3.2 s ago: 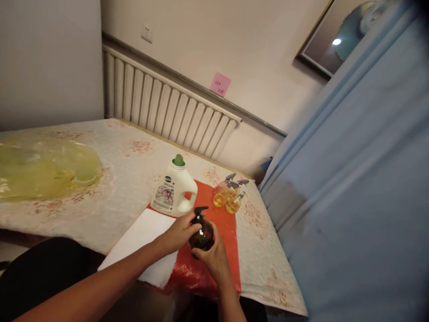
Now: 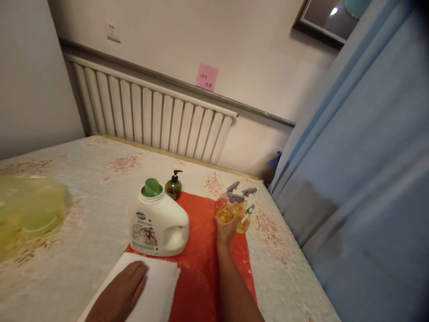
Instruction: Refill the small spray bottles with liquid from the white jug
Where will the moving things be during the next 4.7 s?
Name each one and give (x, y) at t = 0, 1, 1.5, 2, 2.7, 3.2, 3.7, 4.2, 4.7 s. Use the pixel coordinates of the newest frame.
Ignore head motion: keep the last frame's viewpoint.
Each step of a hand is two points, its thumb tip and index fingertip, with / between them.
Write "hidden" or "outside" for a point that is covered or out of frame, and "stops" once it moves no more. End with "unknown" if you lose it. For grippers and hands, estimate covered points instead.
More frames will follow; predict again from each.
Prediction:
ribbed amber spray bottle: (226, 214) (210, 261) (190, 320) outside (195, 320) (198, 316) (209, 242) (184, 192) (178, 187)
grey spray head with pink trigger: (235, 198) (219, 235) (195, 294) (188, 311) (177, 295) (119, 271) (108, 292) (109, 299) (108, 297)
left hand: (147, 279)/(149, 268) (147, 276)/(149, 273) (196, 317)/(206, 280) outside/(186, 304) (195, 307)/(199, 282) (145, 279)/(156, 254) (123, 292)/(138, 278) (125, 303)/(138, 288) (124, 302)/(138, 288)

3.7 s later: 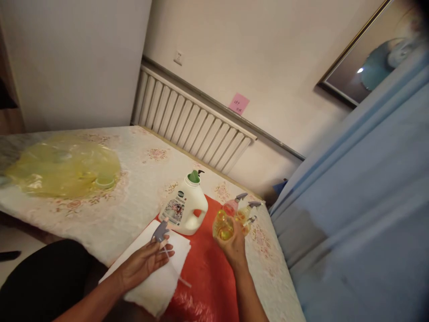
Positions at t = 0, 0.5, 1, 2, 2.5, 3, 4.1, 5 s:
ribbed amber spray bottle: (223, 226) (213, 185) (210, 181) (209, 178) (208, 176) (207, 176) hidden (209, 262)
grey spray head with pink trigger: (160, 233) (160, 238) (160, 237) (159, 237) (159, 238) (159, 237) (167, 197) (199, 216)
left hand: (161, 240)/(167, 237) (160, 248)/(166, 244) (159, 247)/(166, 244) (159, 247)/(166, 244) (159, 247)/(165, 244) (159, 247)/(165, 244) (174, 208)/(175, 203) (207, 228)/(205, 218)
right hand: (217, 233)/(227, 216) (218, 193)/(217, 177) (219, 187)/(214, 172) (220, 180)/(212, 168) (219, 177)/(210, 167) (218, 176)/(209, 166) unknown

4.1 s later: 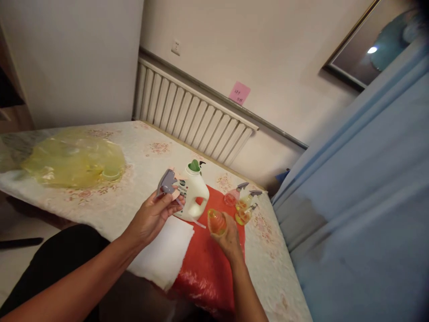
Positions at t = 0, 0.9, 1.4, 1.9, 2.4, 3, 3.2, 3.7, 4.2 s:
ribbed amber spray bottle: hidden (210, 244) (206, 245) (205, 245) (204, 245) stops
grey spray head with pink trigger: (168, 182) (199, 200) (202, 215) (201, 211) (205, 213) (206, 213) (209, 211) stops
left hand: (174, 192)/(176, 188) (206, 210)/(205, 203) (206, 226)/(207, 219) (206, 222)/(208, 211) (206, 225)/(210, 211) (210, 226)/(213, 209) (210, 225)/(213, 211) (211, 225)/(214, 213) (210, 224)/(215, 216)

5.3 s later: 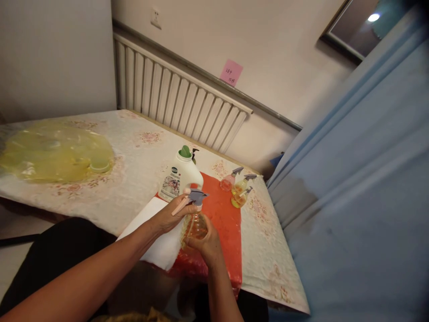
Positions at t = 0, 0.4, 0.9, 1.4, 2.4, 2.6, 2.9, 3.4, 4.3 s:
grey spray head with pink trigger: (195, 196) (198, 192) (198, 193) (202, 192) (205, 193) (206, 193) (209, 197) (204, 198) (200, 199)
left hand: (202, 207)/(204, 200) (199, 201)/(203, 196) (201, 202)/(205, 197) (207, 205)/(209, 199) (206, 204)/(207, 196) (208, 206)/(207, 197) (208, 204)/(210, 196) (210, 205)/(209, 198) (214, 207)/(215, 204)
right hand: (186, 239)/(194, 215) (186, 237)/(193, 213) (187, 235)/(195, 212) (190, 234)/(197, 213) (191, 234)/(198, 215) (191, 234)/(200, 214) (192, 233)/(200, 214) (193, 230)/(200, 213) (194, 236)/(205, 215)

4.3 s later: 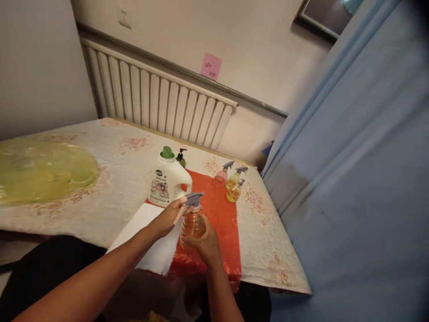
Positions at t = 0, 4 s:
ribbed amber spray bottle: (193, 227) (190, 165)
grey spray head with pink trigger: (192, 199) (192, 155)
left hand: (199, 206)/(202, 202) (148, 226)/(149, 220)
right hand: (184, 238)/(194, 215) (235, 190)/(242, 192)

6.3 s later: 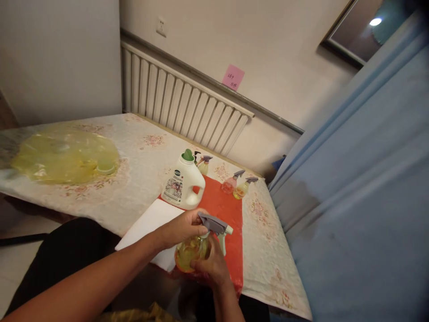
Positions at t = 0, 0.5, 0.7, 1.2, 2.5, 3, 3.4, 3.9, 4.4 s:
round yellow spray bottle: (192, 254) (193, 252) (193, 251) (202, 247) (191, 247) (191, 247) (192, 244) (192, 243) (211, 212)
grey spray head with green trigger: (214, 224) (213, 219) (213, 219) (213, 218) (204, 212) (204, 211) (197, 191) (205, 192) (167, 194)
left hand: (210, 232)/(210, 224) (208, 231)/(209, 221) (209, 228)/(214, 223) (209, 226)/(213, 222) (199, 230)/(205, 224) (201, 228)/(205, 223) (200, 206)/(202, 200) (203, 204)/(207, 202) (169, 203)/(174, 203)
right hand: (189, 261)/(200, 230) (190, 259)/(196, 233) (190, 259)/(197, 228) (188, 255)/(195, 231) (185, 252)/(192, 230) (183, 253)/(192, 234) (184, 253)/(194, 226) (185, 252)/(195, 225) (205, 218)/(215, 198)

